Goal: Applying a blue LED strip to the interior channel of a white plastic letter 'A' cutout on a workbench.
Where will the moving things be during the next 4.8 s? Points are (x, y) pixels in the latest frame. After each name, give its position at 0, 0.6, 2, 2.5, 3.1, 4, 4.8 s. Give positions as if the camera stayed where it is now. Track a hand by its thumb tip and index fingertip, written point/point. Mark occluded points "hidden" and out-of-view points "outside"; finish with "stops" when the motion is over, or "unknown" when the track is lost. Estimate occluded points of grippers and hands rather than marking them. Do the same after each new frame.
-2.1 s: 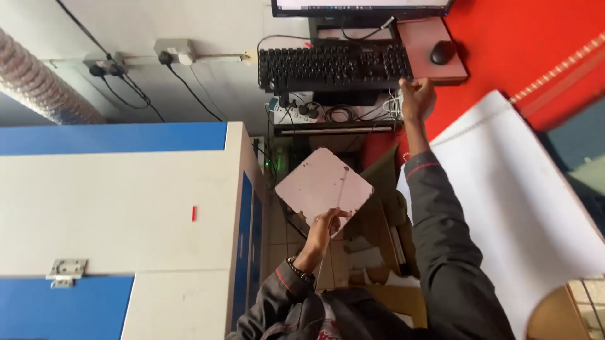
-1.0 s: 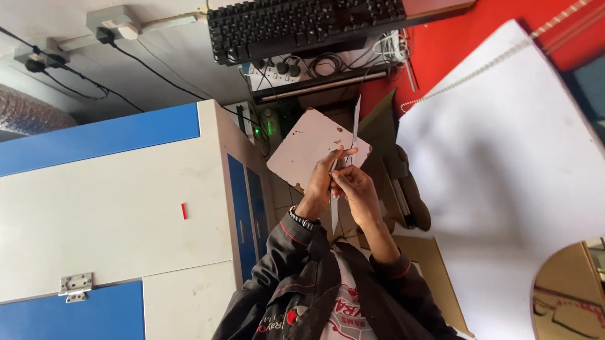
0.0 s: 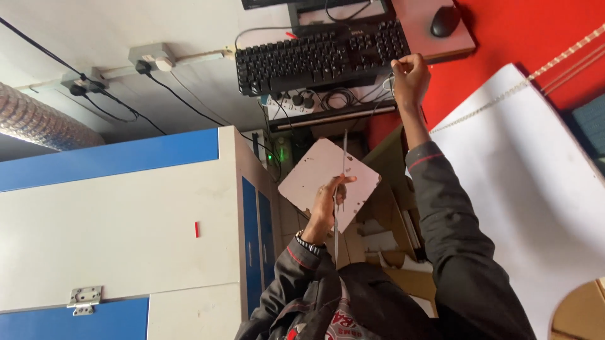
white letter H cutout: (340, 194) (354, 190) (403, 294) outside outside outside outside
left hand: (341, 174)/(356, 181) (354, 171)/(365, 174) (398, 288)/(400, 316) outside outside outside outside
right hand: (396, 61)/(401, 62) (348, 189)/(349, 187) (367, 300)/(365, 304) outside outside outside outside

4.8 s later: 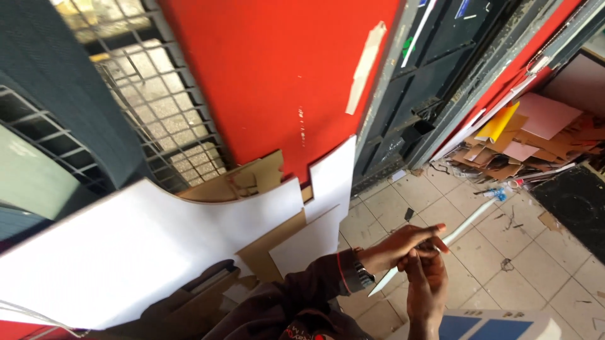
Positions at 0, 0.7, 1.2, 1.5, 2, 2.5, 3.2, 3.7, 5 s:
white letter H cutout: (437, 246) (437, 262) (554, 246) outside outside outside outside outside outside
left hand: (443, 227)/(446, 253) (441, 240)/(440, 264) (536, 208)/(539, 236) outside outside outside outside outside outside
right hand: (413, 253)/(411, 250) (410, 260)/(411, 265) (528, 235)/(522, 234) (591, 236)/(586, 237) outside outside outside outside outside

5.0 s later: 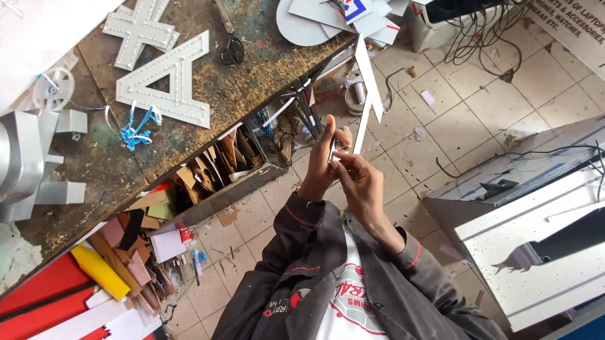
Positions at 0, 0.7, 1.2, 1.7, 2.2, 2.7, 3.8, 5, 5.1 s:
white letter H cutout: (355, 134) (380, 125) (403, 139) (388, 132) (317, 137) (298, 128) (322, 114) (294, 95) (290, 93)
black and white protective film: hidden hidden hidden hidden (307, 134) hidden (315, 141) (375, 115) (363, 106)
left hand: (325, 118)/(349, 145) (369, 121)/(391, 146) (380, 120)/(396, 147) (387, 129)/(398, 114) (278, 93)/(305, 98) (297, 97)/(305, 94) (291, 71)/(302, 57) (266, 102)/(265, 112) (261, 101)/(262, 111)
right hand: (335, 163)/(335, 155) (372, 161)/(369, 162) (380, 161)/(381, 155) (384, 137)/(373, 147) (314, 136)/(311, 146) (297, 129)/(293, 137) (315, 132)/(318, 145) (402, 122)/(406, 129) (384, 119)/(410, 110)

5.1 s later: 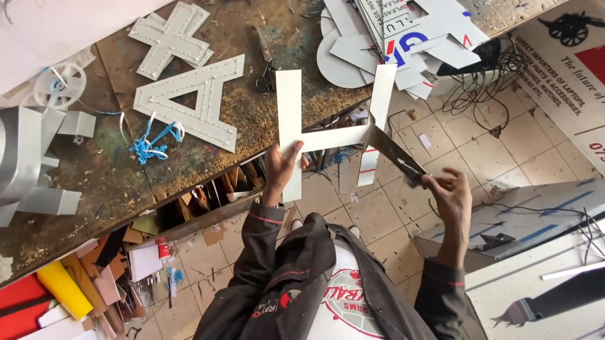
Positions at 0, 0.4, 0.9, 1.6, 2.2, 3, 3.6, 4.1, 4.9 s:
white letter H cutout: (333, 138) (346, 153) (344, 167) (351, 174) (347, 169) (344, 182) (342, 179) (342, 185) (293, 148)
black and white protective film: (397, 159) (389, 139) (379, 152) (385, 179) (390, 174) (374, 183) (381, 183) (378, 187) (469, 181)
left hand: (303, 142)/(300, 151) (327, 156)/(319, 170) (323, 160)/(320, 171) (326, 164)/(323, 175) (324, 166)/(321, 180) (322, 178)/(314, 193) (323, 171)/(312, 187) (327, 177)/(312, 192) (268, 155)/(260, 165)
right hand: (420, 176)/(442, 169) (376, 141)/(393, 139) (374, 150)/(374, 165) (395, 164)/(392, 179) (403, 161)/(423, 161) (379, 165)/(379, 175) (389, 164)/(396, 166) (390, 158)/(392, 161) (480, 184)/(481, 188)

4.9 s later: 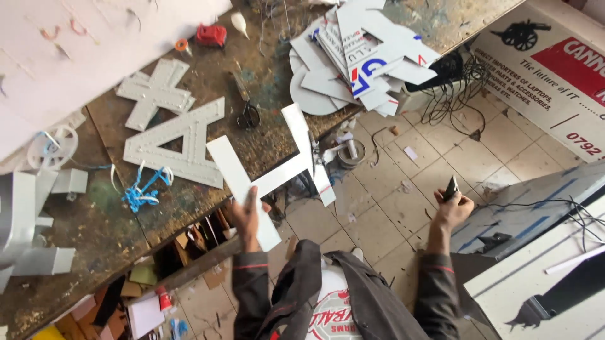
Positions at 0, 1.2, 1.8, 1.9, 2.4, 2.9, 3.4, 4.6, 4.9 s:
white letter H cutout: (279, 176) (312, 171) (279, 146) (304, 154) (360, 166) (378, 174) (328, 181) (231, 136) (198, 133)
black and white protective film: (451, 189) (373, 183) (409, 208) (393, 214) (459, 242) hidden hidden hidden hidden
left hand: (256, 185)/(249, 196) (288, 187)/(285, 190) (253, 173)/(251, 183) (277, 174)/(277, 181) (336, 176)/(334, 182) (338, 181)/(345, 187) (284, 194)/(299, 202) (145, 172)/(138, 167) (133, 179)/(133, 173)
right hand: (462, 191)/(463, 194) (381, 181)/(380, 181) (437, 192)/(425, 191) (420, 189)/(402, 198) (514, 227)/(480, 219) (588, 268)/outside (365, 169)/(367, 174) (254, 125)/(260, 129) (225, 122)/(232, 129)

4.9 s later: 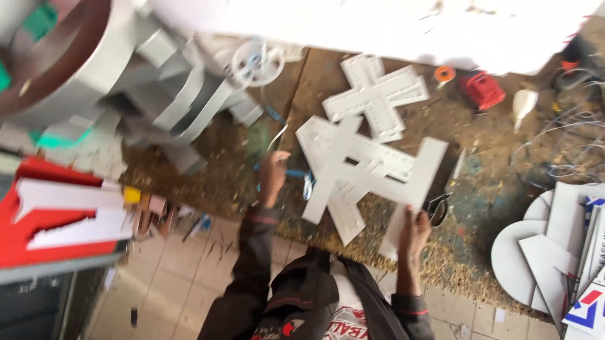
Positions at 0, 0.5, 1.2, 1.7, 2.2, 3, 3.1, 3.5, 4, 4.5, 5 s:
white letter H cutout: (371, 179) (343, 169) (335, 168) stops
LED strip with tangled blue backing: (286, 176) (290, 157) (300, 192) (310, 193) (370, 180) (387, 185) (375, 188) (327, 177) (340, 180) (337, 174) (352, 180)
left hand: (284, 157)/(288, 151) (297, 141)/(302, 137) (314, 180)/(332, 178) (324, 172)/(339, 174) (365, 165)/(374, 171) (390, 181)/(368, 151) (380, 174)/(366, 149) (331, 154)/(329, 141) (333, 169)/(341, 169) (283, 140)/(287, 139) (346, 179)/(346, 156)
right hand: (406, 203)/(405, 212) (378, 181)/(385, 183) (312, 183)/(318, 182) (319, 184)/(322, 186) (393, 181)/(393, 183) (397, 186)/(400, 172) (374, 185)/(376, 176) (327, 184)/(332, 173) (341, 180)/(348, 175) (357, 179)/(355, 180) (361, 178)/(357, 171)

